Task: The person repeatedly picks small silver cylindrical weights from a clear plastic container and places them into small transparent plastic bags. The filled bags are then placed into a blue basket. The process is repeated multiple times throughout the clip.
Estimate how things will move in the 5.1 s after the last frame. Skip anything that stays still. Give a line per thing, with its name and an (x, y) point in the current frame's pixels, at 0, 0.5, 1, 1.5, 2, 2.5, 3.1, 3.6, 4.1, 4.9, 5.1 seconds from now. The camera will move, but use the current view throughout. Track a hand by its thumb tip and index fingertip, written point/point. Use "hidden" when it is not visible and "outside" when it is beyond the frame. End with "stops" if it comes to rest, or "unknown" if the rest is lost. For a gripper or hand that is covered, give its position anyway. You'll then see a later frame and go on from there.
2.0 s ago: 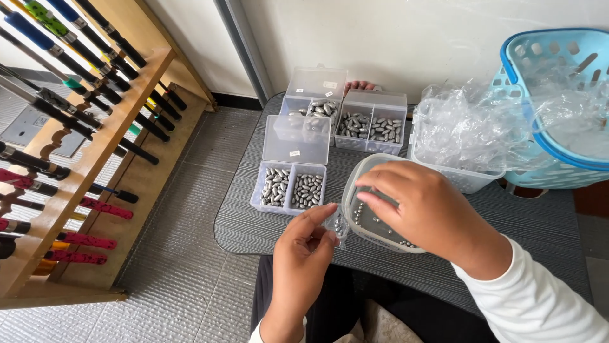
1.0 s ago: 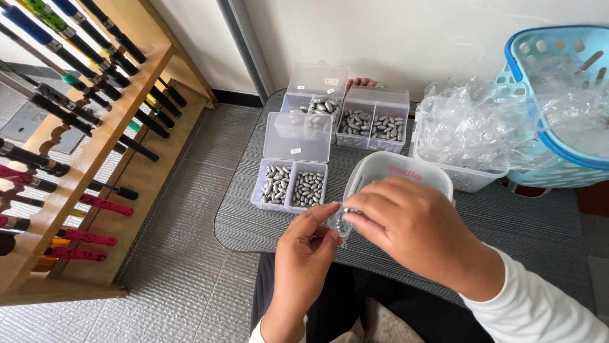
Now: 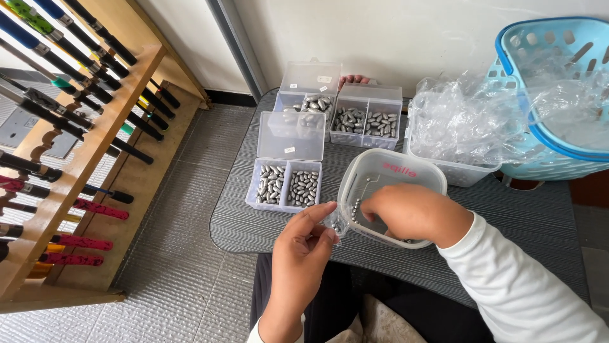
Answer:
right hand: (395, 224)/(381, 227) (396, 216)/(386, 223) (387, 195)/(391, 200) (363, 185)/(360, 185) (389, 209)/(392, 215) (396, 228)/(388, 222) (373, 235)/(384, 234) (375, 198)/(380, 197) (379, 200)/(376, 193) (380, 196)/(384, 202) (348, 226)/(347, 227)

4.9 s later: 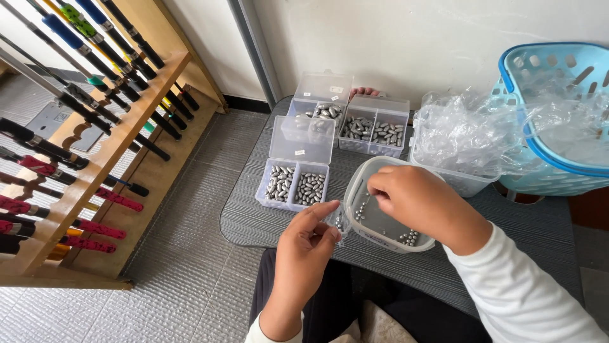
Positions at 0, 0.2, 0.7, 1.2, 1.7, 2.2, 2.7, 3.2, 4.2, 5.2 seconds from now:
small transparent plastic bag: (338, 222) (339, 223) (336, 220) (392, 221) (412, 190) (456, 142) (515, 97) outside hidden hidden
left hand: (334, 232)/(339, 205) (333, 233)/(340, 205) (327, 228)/(328, 200) (369, 227)/(377, 197) (341, 199)/(344, 181) (331, 201)/(336, 185) (375, 195)/(385, 179) (498, 177)/(516, 148) (480, 134)/(500, 111) (424, 214)/(404, 159)
right hand: (382, 197)/(386, 203) (350, 218)/(349, 218) (385, 202)/(386, 207) (389, 222)/(378, 195) (427, 177)/(431, 182) (476, 123)/(473, 131) (563, 77)/(554, 77) outside (527, 123)/(507, 118) (495, 129)/(514, 156)

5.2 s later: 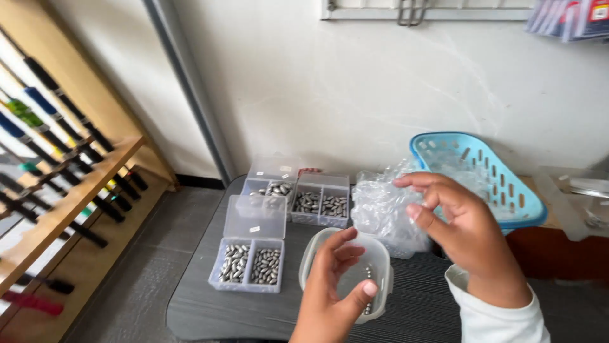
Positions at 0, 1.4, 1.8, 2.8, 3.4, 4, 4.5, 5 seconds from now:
small transparent plastic bag: (398, 205) (343, 317) (306, 295) (275, 242) (269, 242) (262, 242) (247, 232) (238, 234)
clear square plastic container with pink lettering: (346, 273) (346, 273) (346, 273) (324, 262) (315, 261) (333, 258) (341, 265) (341, 266)
left hand: (373, 283)/(351, 233) (310, 282)/(310, 282) (303, 274)/(305, 272) (286, 277)/(279, 266) (286, 276)/(271, 293) (246, 259)/(256, 268) (216, 265)/(237, 263) (224, 270)/(231, 260)
right hand: (412, 206)/(429, 226) (329, 273)/(329, 272) (336, 262)/(329, 252) (354, 239)/(344, 223) (330, 234)/(325, 224) (359, 228)/(335, 217) (374, 242)/(364, 246) (379, 249)/(366, 239)

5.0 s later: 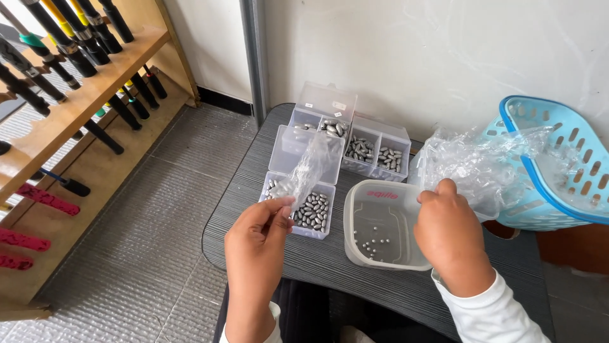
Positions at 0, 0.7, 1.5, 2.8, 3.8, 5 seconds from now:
small transparent plastic bag: (304, 173) (313, 220) (347, 316) (378, 273) (369, 257) (367, 264)
left hand: (285, 211)/(292, 202) (275, 215)/(289, 240) (318, 306)/(356, 318) (363, 261)/(375, 259) (361, 250)/(380, 236) (354, 255)/(375, 238)
right hand: (439, 216)/(423, 202) (356, 242)/(345, 214) (370, 232)/(368, 236) (393, 262)/(370, 238) (388, 237)/(378, 242) (388, 235)/(382, 225)

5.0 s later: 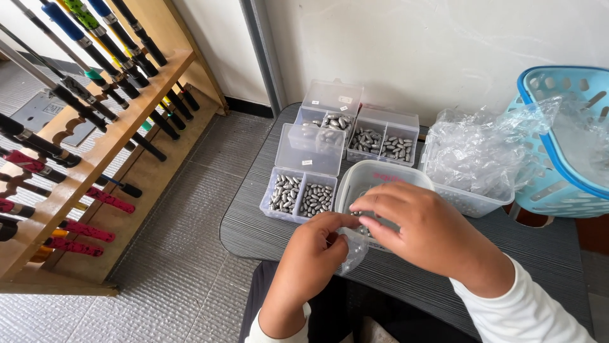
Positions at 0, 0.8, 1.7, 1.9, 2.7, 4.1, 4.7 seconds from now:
small transparent plastic bag: (352, 250) (350, 251) (363, 255) (362, 258) (356, 256) stops
left hand: (338, 241)/(361, 225) (336, 239)/(360, 223) (348, 244)/(375, 229) (348, 244)/(375, 229) (348, 248)/(367, 234) (344, 245)/(369, 229) (346, 248)/(367, 244)
right hand: (365, 220)/(356, 210) (388, 233)/(382, 237) (397, 224)/(386, 227) (401, 216)/(390, 217) (363, 237)/(362, 238) (395, 226)/(389, 231) (364, 248)/(361, 238)

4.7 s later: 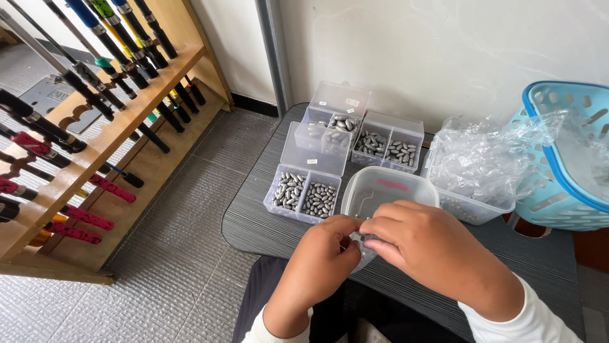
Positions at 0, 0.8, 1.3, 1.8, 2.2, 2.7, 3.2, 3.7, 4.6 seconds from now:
small transparent plastic bag: (361, 251) (357, 250) (356, 250) (353, 248) (355, 249) (354, 248) (349, 246) stops
left hand: (350, 246)/(371, 242) (344, 240)/(368, 224) (342, 240)/(368, 224) (337, 242)/(364, 225) (339, 240)/(366, 226) (341, 240)/(367, 223) (334, 239)/(361, 220) stops
right hand: (367, 246)/(365, 237) (386, 243)/(384, 242) (381, 217)/(377, 211) (368, 243)/(354, 219) (384, 246)/(386, 251) (376, 219)/(371, 210) (366, 217)/(358, 203) (388, 243)/(385, 246) (366, 208)/(362, 194)

